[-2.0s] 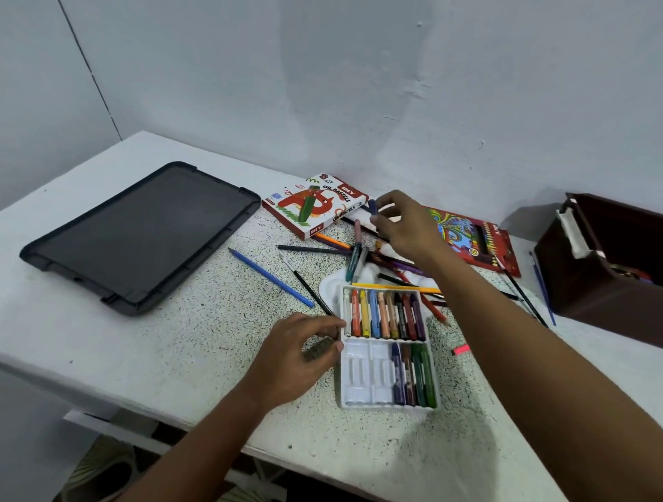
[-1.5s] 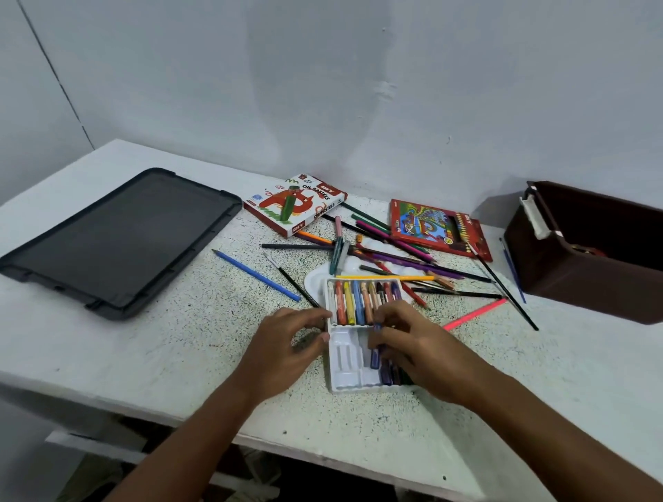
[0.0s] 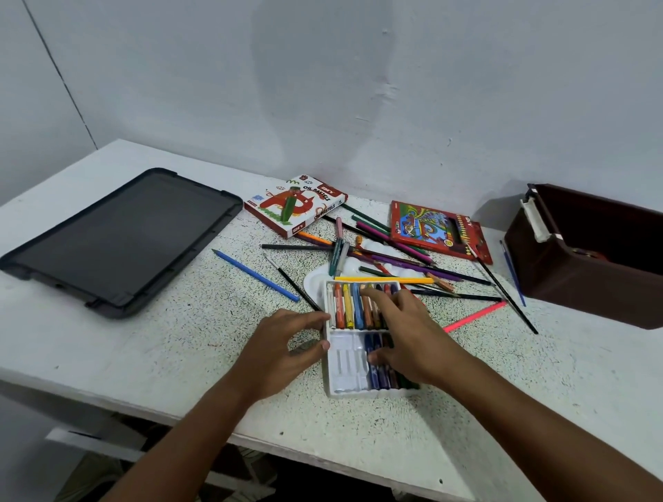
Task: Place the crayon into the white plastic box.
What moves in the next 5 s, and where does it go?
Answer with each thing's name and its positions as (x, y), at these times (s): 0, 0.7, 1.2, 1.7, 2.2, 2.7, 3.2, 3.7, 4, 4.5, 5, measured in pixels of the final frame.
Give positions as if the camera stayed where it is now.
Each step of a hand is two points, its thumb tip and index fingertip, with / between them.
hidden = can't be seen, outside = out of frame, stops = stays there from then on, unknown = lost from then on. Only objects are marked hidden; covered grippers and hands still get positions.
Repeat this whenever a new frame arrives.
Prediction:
gray crayon: (343, 257) (343, 257) (339, 260) (378, 254) (365, 361) (364, 373) (365, 375) (363, 367) stops
teal crayon: (336, 257) (336, 257) (336, 257) (336, 257) (336, 257) (336, 257) (336, 257) (336, 257) (336, 257) (332, 247) (350, 343)
right hand: (366, 351)/(361, 281) (334, 255)/(351, 238) (336, 251)/(343, 252) (373, 262)/(377, 256) (376, 353)/(356, 340) (367, 372)/(345, 349) (357, 360)/(353, 329) (351, 346)/(349, 289) (338, 257)/(345, 250) (329, 254)/(338, 252) (363, 333)/(347, 326)

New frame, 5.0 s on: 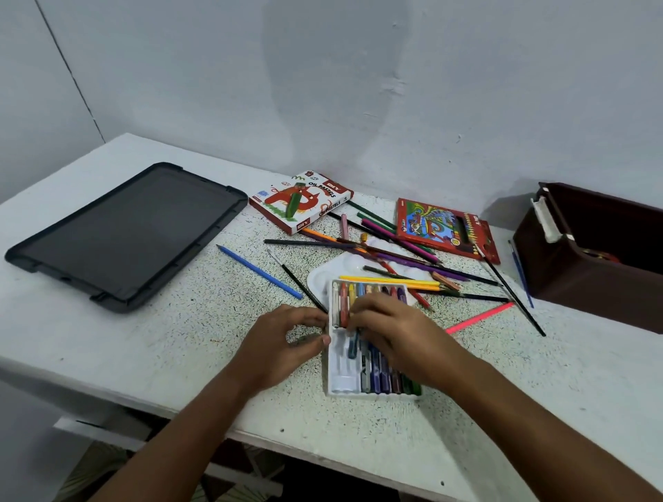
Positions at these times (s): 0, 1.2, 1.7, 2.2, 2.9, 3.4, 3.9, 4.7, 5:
teal crayon: (353, 343) (356, 364) stops
pink crayon: (344, 227) (344, 227) (344, 227) (344, 220) (355, 240) (357, 320) (349, 363) (350, 376) (349, 374)
right hand: (366, 333)/(350, 325) (348, 361)/(342, 316) (362, 237)/(364, 230) (340, 228)/(350, 223) (354, 246)/(354, 221) (362, 319)/(352, 314) (353, 382)/(347, 375) (342, 381)/(338, 351) (357, 341)/(349, 319)

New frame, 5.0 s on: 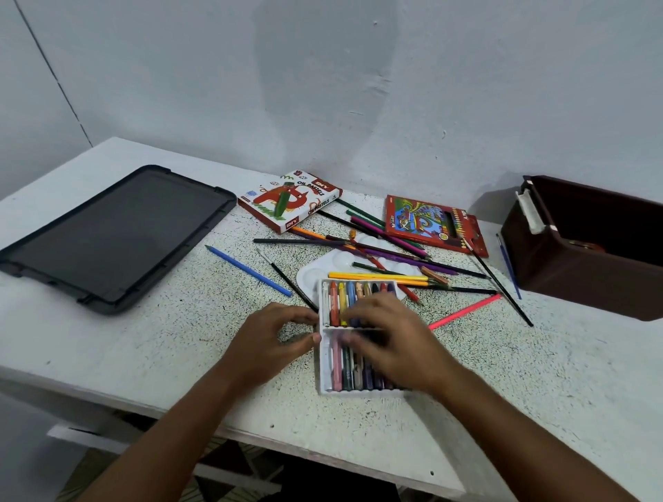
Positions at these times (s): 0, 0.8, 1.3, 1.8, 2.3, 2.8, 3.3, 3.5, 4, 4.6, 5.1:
brownish orange crayon: (434, 275) (429, 271) (352, 320) (327, 369) stops
small orange crayon piece: (352, 235) (352, 235) (352, 235) (352, 235) (352, 235) (352, 235) (345, 260) (341, 271) (332, 302) (327, 343) (327, 342)
left hand: (319, 338)/(321, 316) (322, 338)/(324, 310) (320, 338)/(321, 303) (320, 337)/(322, 310) (316, 336)/(320, 312) (306, 331)/(321, 312) (300, 328)/(319, 313) (299, 329)/(318, 311) (302, 328)/(319, 313) (305, 333)/(321, 314) (306, 335)/(320, 315)
right hand: (344, 334)/(337, 313) (429, 269)/(429, 269) (347, 312)/(333, 289) (320, 353)/(312, 330) (324, 356)/(325, 348) (386, 245)/(383, 238) (353, 226)/(358, 221) (358, 231)/(358, 223) (345, 303)/(330, 296) (336, 343)/(327, 334) (328, 347)/(322, 340)

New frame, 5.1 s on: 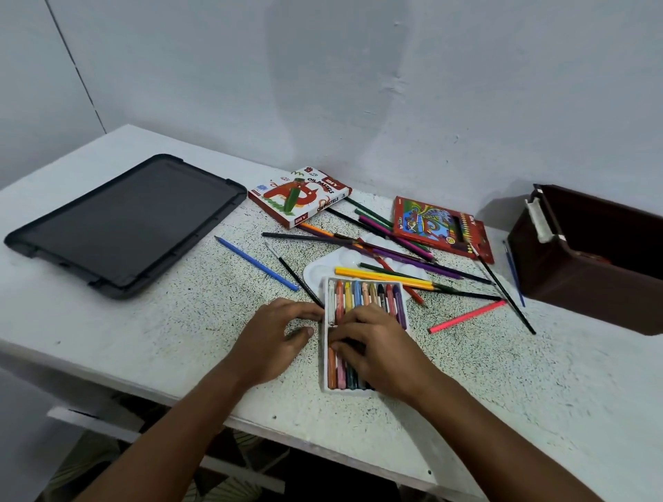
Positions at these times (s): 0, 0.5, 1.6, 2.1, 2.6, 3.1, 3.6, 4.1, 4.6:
dark blue crayon: (370, 361) (370, 361) (361, 364) (362, 364) (373, 349) (377, 283) (402, 245) (463, 278) (452, 299)
gray crayon: (361, 360) (361, 360) (351, 362) (353, 363) (363, 346) (370, 278) (395, 239) (456, 271) (445, 293)
teal crayon: (350, 376) (350, 376) (343, 361) (344, 361) (355, 344) (364, 271) (389, 230) (451, 263) (441, 285)
pink crayon: (341, 370) (341, 370) (335, 365) (336, 363) (347, 340) (357, 263) (383, 219) (446, 253) (437, 278)
brownish orange crayon: (331, 368) (331, 368) (318, 375) (319, 370) (332, 348) (342, 273) (366, 228) (429, 256) (419, 279)
small orange crayon piece: (332, 338) (332, 338) hidden hidden (340, 318) (358, 248) (386, 202) (452, 236) (446, 262)
white plastic crayon tray: (367, 331) (367, 331) (365, 333) (366, 329) (378, 318) (387, 267) (413, 231) (483, 265) (473, 291)
red and white oil pastels box: (300, 195) (300, 195) (300, 195) (300, 195) (300, 195) (311, 193) (326, 186) (335, 283) (330, 298)
left hand: (310, 331)/(326, 311) (330, 330)/(331, 314) (364, 308)/(343, 284) (374, 347)/(354, 287) (355, 294)/(332, 254) (319, 210)/(303, 175) (332, 214)/(320, 152) (317, 331)/(344, 242) (360, 273)/(385, 275)
right hand: (333, 344)/(327, 336) (379, 311)/(407, 286) (378, 300)/(389, 286) (380, 305)/(395, 289) (385, 307)/(406, 279) (403, 244)/(428, 237) (436, 205)/(457, 206) (509, 239)/(536, 243) (501, 268)/(529, 270)

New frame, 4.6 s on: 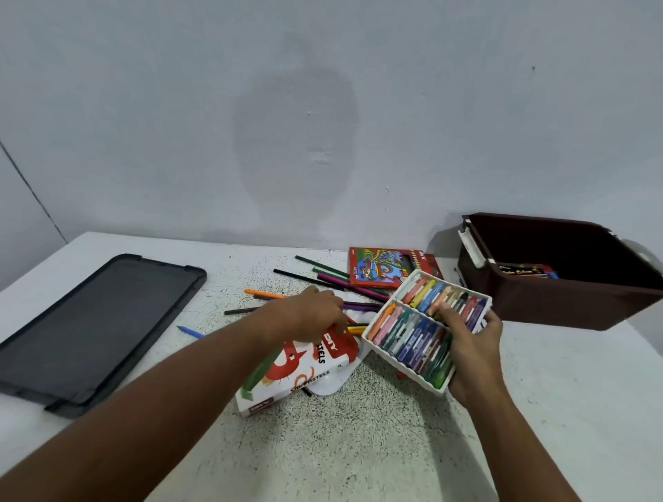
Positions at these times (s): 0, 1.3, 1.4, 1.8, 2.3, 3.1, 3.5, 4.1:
dark blue crayon: (411, 340) (404, 335) (409, 334) (416, 340) (422, 334) (393, 278) (391, 293) (387, 304)
gray crayon: (403, 335) (396, 330) (400, 329) (407, 335) (412, 328) (387, 271) (384, 285) (380, 297)
teal crayon: (395, 330) (388, 325) (393, 324) (400, 330) (404, 323) (382, 264) (379, 277) (374, 289)
pink crayon: (386, 326) (381, 320) (386, 319) (393, 325) (396, 317) (375, 258) (373, 271) (369, 283)
brownish orange crayon: (376, 327) (370, 322) (375, 321) (382, 326) (384, 318) (364, 260) (362, 272) (360, 278)
small orange crayon piece: (391, 308) (385, 302) (390, 303) (398, 309) (400, 299) (385, 240) (382, 251) (372, 268)
white plastic crayon tray: (427, 328) (421, 322) (427, 321) (433, 328) (437, 321) (425, 263) (422, 273) (406, 292)
red and white oil pastels box: (297, 364) (291, 375) (292, 380) (294, 389) (298, 390) (340, 362) (346, 371) (332, 369)
left hand: (322, 332)/(347, 328) (318, 330)/(329, 312) (318, 330)/(327, 315) (324, 346)/(330, 341) (328, 344)/(346, 326) (354, 302)/(364, 304) (352, 310)/(364, 313) (349, 309)/(364, 311)
right hand: (441, 304)/(470, 299) (439, 298)/(468, 290) (444, 298)/(472, 292) (452, 306)/(483, 300) (455, 298)/(482, 294) (442, 245)/(513, 234) (435, 258)/(505, 243) (432, 278)/(467, 278)

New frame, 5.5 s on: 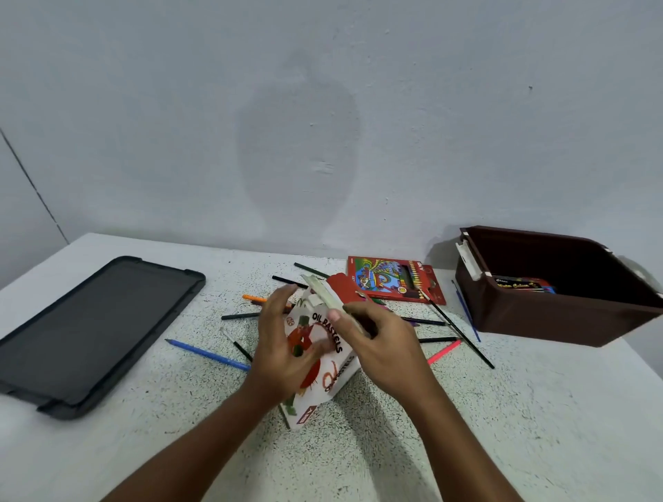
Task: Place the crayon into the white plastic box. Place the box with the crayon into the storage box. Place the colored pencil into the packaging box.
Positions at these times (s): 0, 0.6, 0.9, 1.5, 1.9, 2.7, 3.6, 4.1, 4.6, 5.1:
red and white oil pastels box: (319, 352) (317, 343) (322, 332) (349, 263) (461, 250) (519, 280) (514, 286) (512, 287) (530, 284) (530, 284)
red colored pencil box: (394, 279) (394, 279) (394, 279) (394, 279) (394, 279) (394, 279) (397, 276) (393, 277) (382, 245) (302, 285)
left hand: (332, 339)/(299, 287) (336, 388)/(303, 287) (338, 379)/(308, 274) (343, 294)/(309, 229) (420, 258)/(408, 221) (505, 272)/(499, 273) (417, 299)/(414, 275) (405, 300)/(404, 282) (383, 258)/(391, 247) (329, 319)/(312, 303)
right hand: (332, 313)/(335, 311) (336, 308)/(345, 296) (337, 300)/(342, 289) (385, 244)/(392, 238) (514, 233)/(538, 215) (553, 287)/(568, 287) (500, 263)/(504, 258) (499, 264)/(503, 261) (501, 251)/(498, 245) (418, 355)/(410, 336)

